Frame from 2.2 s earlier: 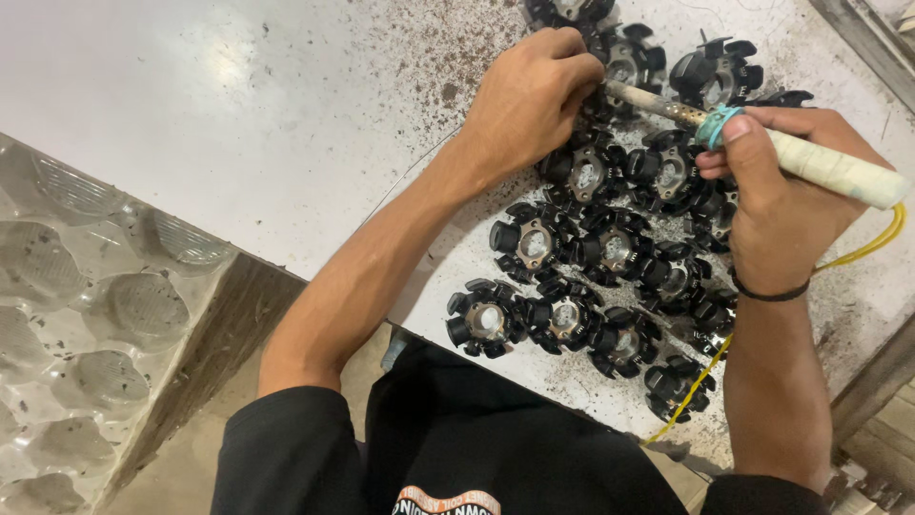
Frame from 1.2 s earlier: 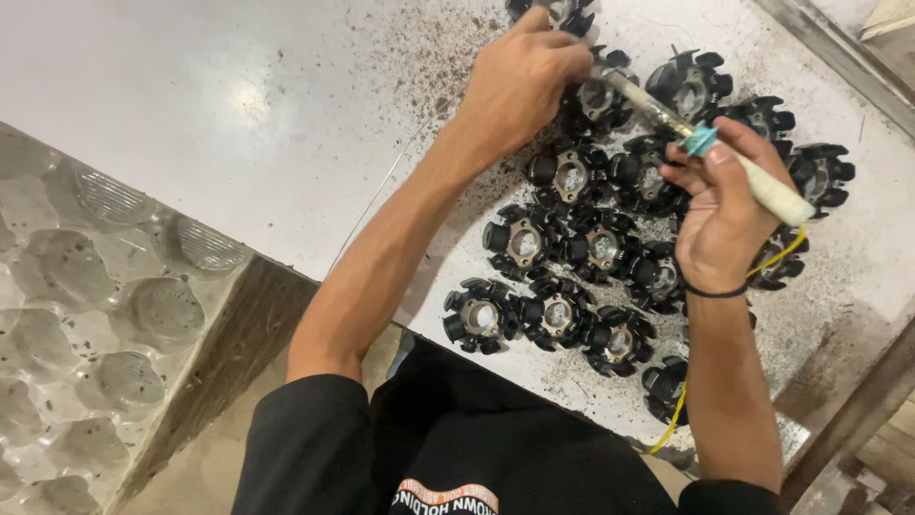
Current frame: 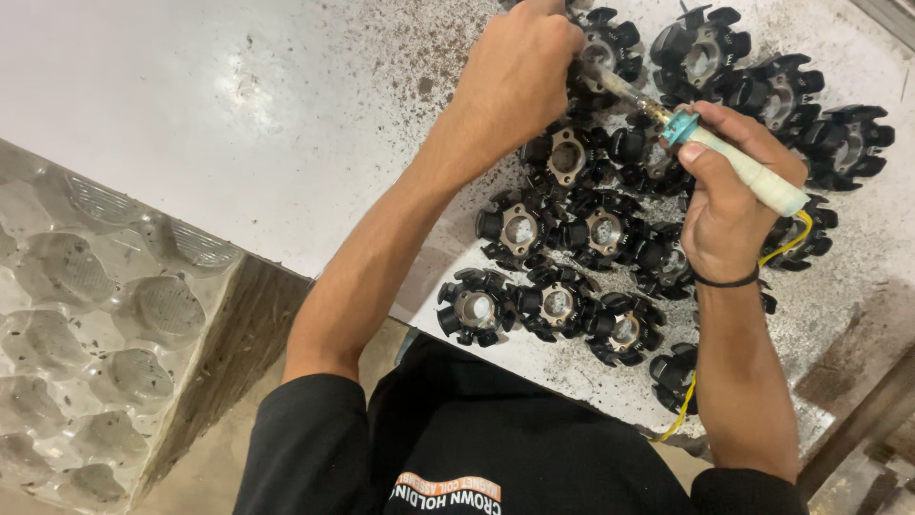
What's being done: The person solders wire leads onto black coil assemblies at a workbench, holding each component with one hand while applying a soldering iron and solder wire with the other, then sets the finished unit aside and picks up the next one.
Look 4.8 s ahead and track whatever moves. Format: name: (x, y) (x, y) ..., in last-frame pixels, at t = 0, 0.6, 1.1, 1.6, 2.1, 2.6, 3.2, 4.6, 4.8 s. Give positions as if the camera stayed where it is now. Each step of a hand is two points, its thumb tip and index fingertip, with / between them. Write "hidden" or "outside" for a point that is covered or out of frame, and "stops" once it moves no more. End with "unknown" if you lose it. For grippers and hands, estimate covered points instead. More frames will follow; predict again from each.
white-handled soldering iron: (701, 140) (708, 140) (699, 141) (698, 132) (696, 155) (702, 157) (701, 159) (630, 162) (619, 152)
thin solder wire: hidden hidden hidden hidden hidden (360, 170) hidden (351, 246) (352, 245)
black coil assembly: hidden hidden hidden hidden (483, 71) (487, 112) (471, 102) (489, 108) (491, 108)
right hand: (698, 148)/(702, 108) (702, 152)/(708, 113) (690, 151)/(697, 108) (688, 144)/(696, 103) (694, 162)/(703, 124) (699, 162)/(713, 123) (701, 165)/(713, 128) (616, 165)/(616, 135) (599, 153)/(595, 121)

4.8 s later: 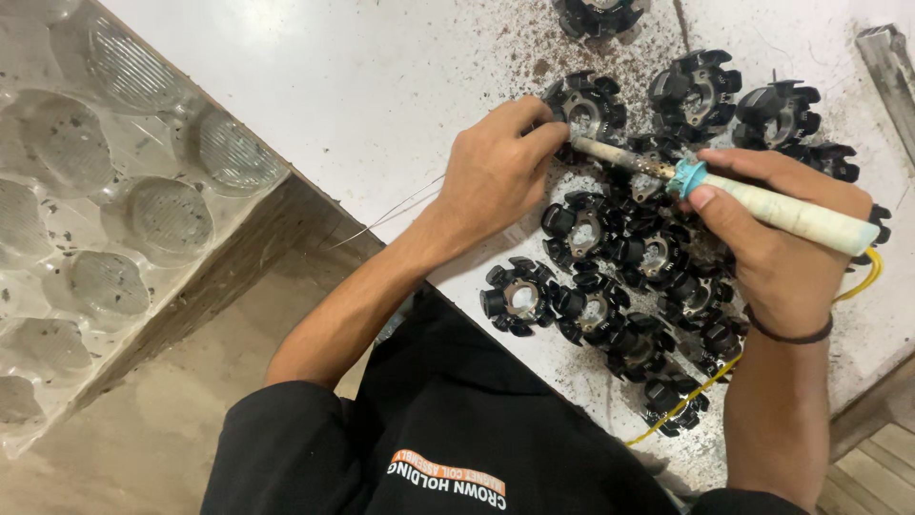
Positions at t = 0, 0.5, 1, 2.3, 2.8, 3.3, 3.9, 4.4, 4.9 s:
white-handled soldering iron: (721, 189) (725, 185) (747, 192) (664, 219) (664, 217) (659, 221) (664, 220) (692, 219) (705, 214)
thin solder wire: (402, 205) (406, 203) hidden (386, 211) (383, 219) (384, 218) (388, 212) (366, 168) (342, 120)
black coil assembly: (585, 112) (584, 110) (588, 120) (580, 127) (580, 126) (580, 128) stops
black coil assembly: hidden hidden hidden hidden hidden hidden hidden (510, 21) (500, 0)
left hand: (547, 147)/(560, 134) (546, 142)/(564, 128) (541, 131)/(540, 131) (544, 132)/(550, 126) (535, 143)/(542, 139) (537, 135)/(555, 125) (537, 130)/(550, 123) (543, 126)/(546, 122) (505, 59)/(495, 24)
right hand: (700, 185)/(708, 154) (696, 180)/(706, 147) (744, 188)/(737, 167) (660, 227)/(669, 192) (663, 226)/(668, 189) (655, 231)/(665, 192) (654, 233)/(666, 195) (685, 234)/(698, 194) (704, 222)/(717, 184)

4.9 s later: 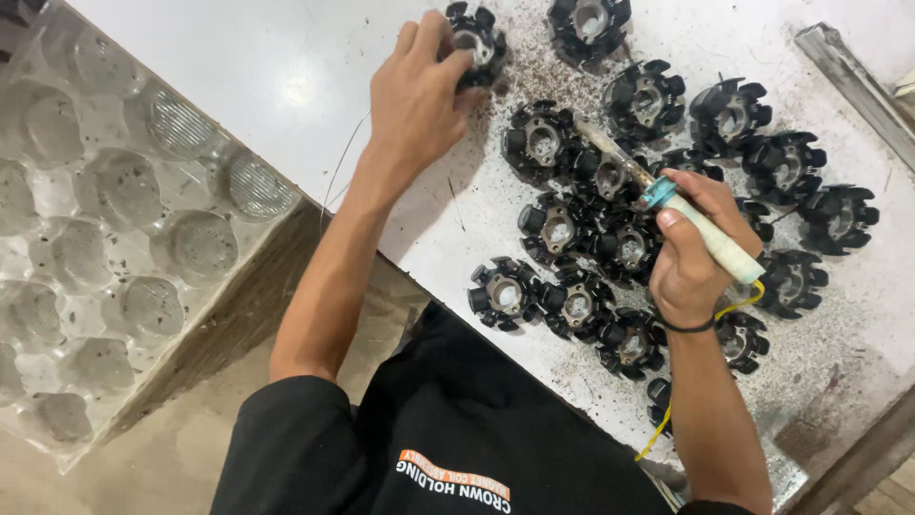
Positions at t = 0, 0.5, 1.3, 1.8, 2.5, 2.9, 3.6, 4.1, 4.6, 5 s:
white-handled soldering iron: (673, 206) (689, 234) (587, 320) (592, 319) (582, 290) (595, 286) (744, 208) (711, 176) (699, 166) (709, 133)
thin solder wire: (345, 154) (346, 194) (349, 260) (349, 253) (357, 252) (353, 261) hidden hidden hidden hidden
black coil assembly: (589, 21) (589, 21) (589, 21) (589, 21) (589, 21) (589, 21) (587, 23) (583, 76) stops
black coil assembly: (469, 47) (450, 150) (481, 223) (478, 223) (483, 223) (476, 222) stops
left hand: (479, 93)/(466, 65) (459, 200)/(442, 148) (436, 254)/(447, 231) (455, 259)/(451, 244) (463, 260)/(463, 243) (442, 252)/(445, 237) (574, 52)/(578, 13) (550, 91)/(573, 71) (551, 104)/(562, 93) (556, 107)/(567, 96)
right hand: (673, 214)/(680, 178) (692, 248)/(694, 211) (587, 324)/(602, 302) (587, 318)/(604, 297) (566, 292)/(581, 260) (586, 286)/(600, 260) (748, 210)/(762, 190) (707, 173)/(721, 157) (694, 161)/(706, 147) (697, 125)/(701, 122)

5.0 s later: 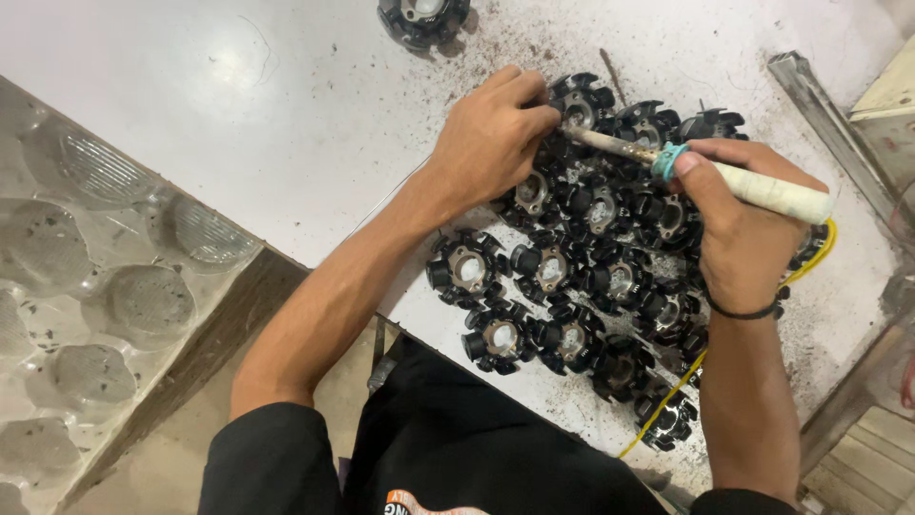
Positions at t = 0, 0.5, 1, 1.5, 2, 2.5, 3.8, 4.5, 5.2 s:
white-handled soldering iron: (698, 170) (680, 163) (728, 191) (715, 242) (570, 248) (557, 243) (792, 408) outside outside
thin solder wire: hidden hidden (320, 127) (308, 201) (294, 281) (291, 281) (473, 399) (576, 490) (579, 487)
black coil assembly: (423, 10) (423, 10) (423, 10) (443, 103) (438, 195) (436, 193) (442, 182) stops
left hand: (538, 131)/(550, 121) (532, 129)/(548, 116) (444, 3)/outside (459, 133)/(424, 48) (395, 198)/(412, 175) (410, 205)/(413, 190) (456, 399)/(470, 402) (573, 488)/(570, 490) (576, 483)/(576, 486)
right hand: (686, 162)/(689, 158) (668, 157)/(677, 144) (721, 188)/(727, 172) (713, 238)/(724, 225) (567, 246)/(576, 220) (552, 234)/(560, 215) (783, 401)/(797, 390) outside outside

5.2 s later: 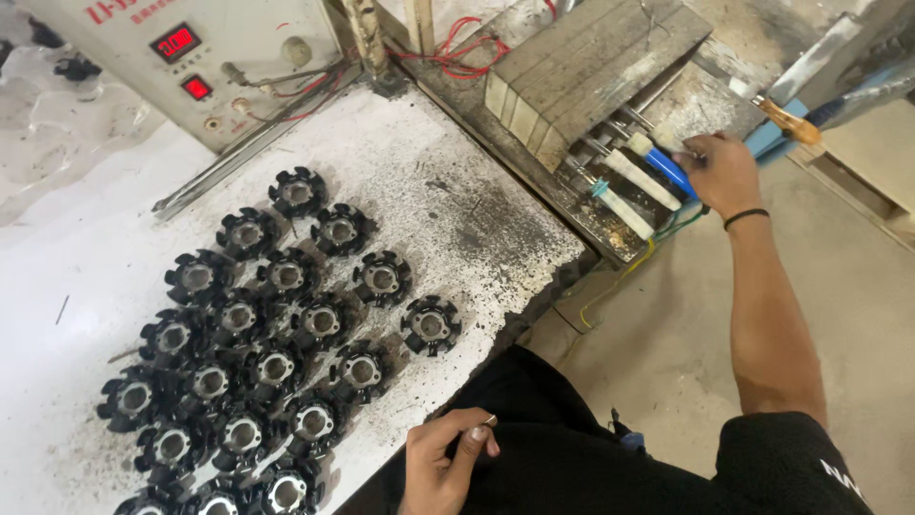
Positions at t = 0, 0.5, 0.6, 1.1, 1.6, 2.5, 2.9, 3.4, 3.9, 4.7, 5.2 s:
blue-handled soldering iron: (678, 146) (668, 252) (698, 219) (592, 268) (489, 316) (190, 338) (211, 332) (217, 337) (214, 334) stops
thin solder wire: (489, 421) (525, 415) (503, 415) (512, 403) (513, 346) (251, 393) (147, 412) (163, 404) hidden hidden hidden
left hand: (480, 426)/(489, 424) (506, 421)/(515, 413) (496, 421)/(504, 414) (497, 412)/(506, 402) (500, 362)/(504, 351) (79, 451)/(76, 434) (144, 441)/(140, 418) (159, 421)/(159, 410) (151, 418)/(158, 407) (155, 415)/(156, 414) (153, 420)/(154, 415)
right hand: (682, 158)/(694, 146) (680, 270)/(703, 263) (700, 240)/(721, 233) (625, 198)/(633, 187) (543, 328)/(533, 311) (214, 327)/(193, 323) (228, 333)/(216, 322) stops

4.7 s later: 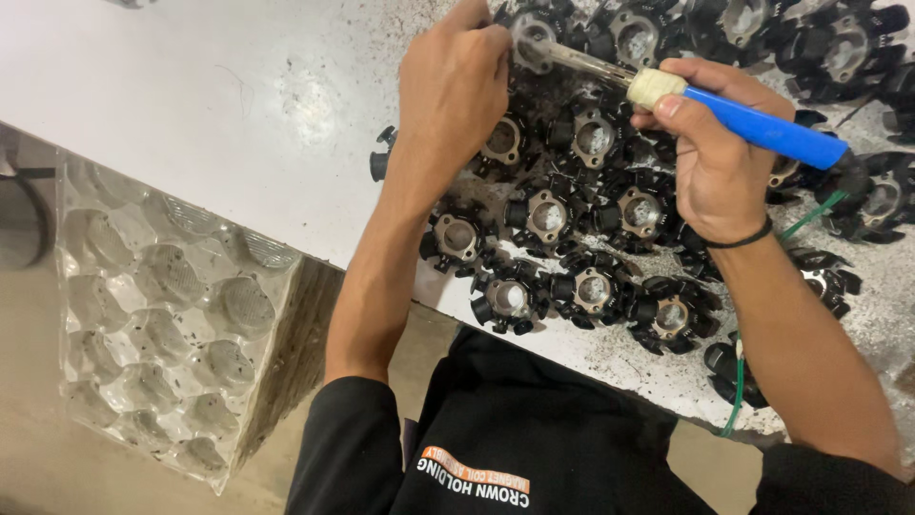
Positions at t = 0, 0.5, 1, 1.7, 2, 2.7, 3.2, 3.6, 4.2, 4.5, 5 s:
blue-handled soldering iron: (689, 103) (688, 104) (682, 103) (601, 266) (599, 257) (600, 269) (611, 282) (600, 278) stops
thin solder wire: hidden hidden hidden hidden hidden (426, 222) (443, 232) (445, 230) hidden hidden hidden
left hand: (500, 50)/(501, 49) (494, 52)/(500, 48) (504, 36)/(505, 32) (415, 243)/(426, 223) (408, 236)/(418, 221) (414, 240)/(420, 222) (429, 248)/(437, 230) (433, 242)/(442, 230) (426, 248)/(441, 231) stops
right hand: (672, 104)/(666, 71) (670, 107)/(665, 76) (671, 102)/(666, 68) (587, 269)/(588, 235) (587, 263)/(587, 227) (584, 268)/(580, 236) (596, 281)/(593, 252) (589, 281)/(586, 250) (587, 281)/(584, 252) (595, 279)/(592, 249) (591, 286)/(587, 254)

